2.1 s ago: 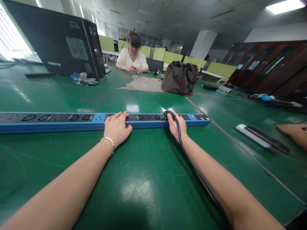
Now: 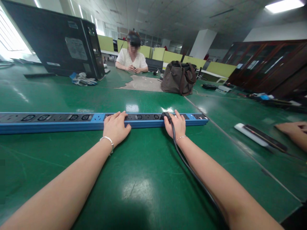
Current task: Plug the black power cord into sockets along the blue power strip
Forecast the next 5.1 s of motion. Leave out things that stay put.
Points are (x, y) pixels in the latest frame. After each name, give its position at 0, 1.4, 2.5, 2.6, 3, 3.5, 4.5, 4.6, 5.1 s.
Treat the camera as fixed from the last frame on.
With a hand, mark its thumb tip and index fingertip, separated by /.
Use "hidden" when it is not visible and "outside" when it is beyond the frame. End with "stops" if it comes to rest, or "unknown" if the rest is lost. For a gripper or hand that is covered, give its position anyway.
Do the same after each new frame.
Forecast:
black power cord with plug: (166, 115) (166, 115) (165, 115) (165, 115) (166, 115) (165, 116) (153, 113) (140, 112) (135, 111)
left hand: (129, 123)/(128, 115) (131, 126)/(131, 115) (142, 138)/(144, 135) (140, 134)/(145, 131) (145, 136)/(147, 130) (146, 138)/(147, 131) (147, 139)/(148, 131) (147, 139)/(148, 131) (112, 118)/(117, 115)
right hand: (166, 117)/(166, 113) (165, 118)/(163, 111) (165, 118)/(164, 111) (165, 118)/(164, 111) (165, 118)/(165, 111) (165, 118)/(164, 111) (153, 114)/(152, 108) (140, 113)/(140, 108) (133, 113)/(134, 108)

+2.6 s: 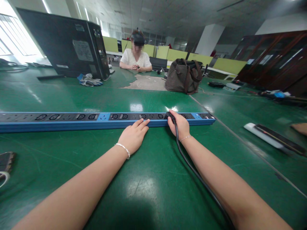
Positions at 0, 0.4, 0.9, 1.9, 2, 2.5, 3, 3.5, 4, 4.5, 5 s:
black power cord with plug: (169, 115) (170, 115) (169, 115) (156, 112) (144, 111) (139, 111) (134, 113) (133, 113) (134, 113) (133, 114) (134, 116)
left hand: (144, 133)/(149, 131) (148, 135)/(151, 129) (150, 138)/(151, 131) (150, 139)/(152, 131) (151, 139)/(152, 131) (117, 117)/(121, 115) (127, 119)/(131, 110) (128, 119)/(132, 110) (127, 118)/(131, 110) (129, 116)/(132, 111) (129, 118)/(133, 112)
right hand: (169, 118)/(168, 111) (169, 118)/(169, 110) (169, 118)/(168, 111) (157, 113)/(156, 108) (144, 113)/(144, 107) (137, 112)/(138, 107) (133, 113)/(133, 107) (131, 114)/(130, 106) (133, 114)/(130, 106) (139, 115)/(130, 109) (142, 117)/(132, 111)

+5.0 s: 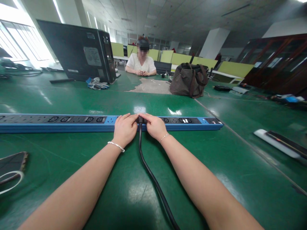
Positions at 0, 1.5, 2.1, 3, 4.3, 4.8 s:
black power cord with plug: (141, 119) (143, 120) (141, 119) (139, 119) (104, 114) (104, 114)
left hand: (135, 122)/(139, 116) (140, 123)/(143, 117) (138, 121)/(143, 116) (137, 120)/(140, 115) (106, 113)/(105, 110) (105, 117)/(104, 110)
right hand: (148, 121)/(138, 115) (151, 122)/(146, 119) (149, 121)/(145, 119) stops

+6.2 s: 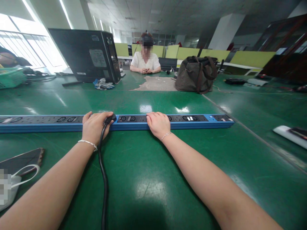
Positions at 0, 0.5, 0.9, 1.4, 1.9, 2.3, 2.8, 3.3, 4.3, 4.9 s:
black power cord with plug: (111, 118) (112, 118) (112, 117) (108, 113) (90, 113) (75, 114) (74, 114) (79, 116) stops
left hand: (112, 121)/(112, 115) (114, 121)/(113, 114) (114, 120)/(113, 114) (111, 116)/(109, 109) unknown

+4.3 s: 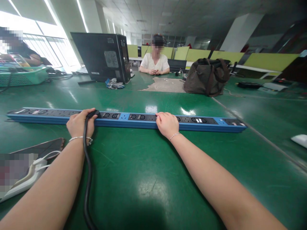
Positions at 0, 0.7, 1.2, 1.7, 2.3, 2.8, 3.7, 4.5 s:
black power cord with plug: (94, 114) (95, 113) (89, 108) (114, 109) (122, 114) (123, 116) (123, 115) (120, 116)
left hand: (97, 115)/(92, 108) (96, 115)/(92, 109) (91, 111)/(86, 104) (115, 112)/(113, 105) (122, 115)/(123, 110) (123, 119)/(124, 112) (121, 121)/(125, 112) (116, 119)/(117, 112)
right hand: (158, 117)/(156, 115) (158, 117)/(155, 116) (158, 117)/(155, 116) (158, 117)/(156, 115) (158, 117)/(155, 116) (158, 117)/(155, 116) (138, 124)/(133, 116) (123, 117)/(121, 110)

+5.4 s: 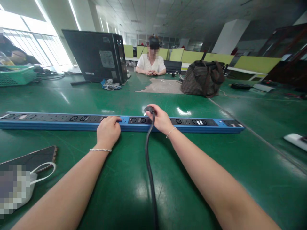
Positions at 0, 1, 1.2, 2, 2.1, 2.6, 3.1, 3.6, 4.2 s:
black power cord with plug: (150, 111) (155, 116) (154, 116) (153, 120) stops
right hand: (146, 113)/(146, 108) (152, 119)/(152, 113) (152, 119)/(151, 113) (151, 122)/(150, 116) stops

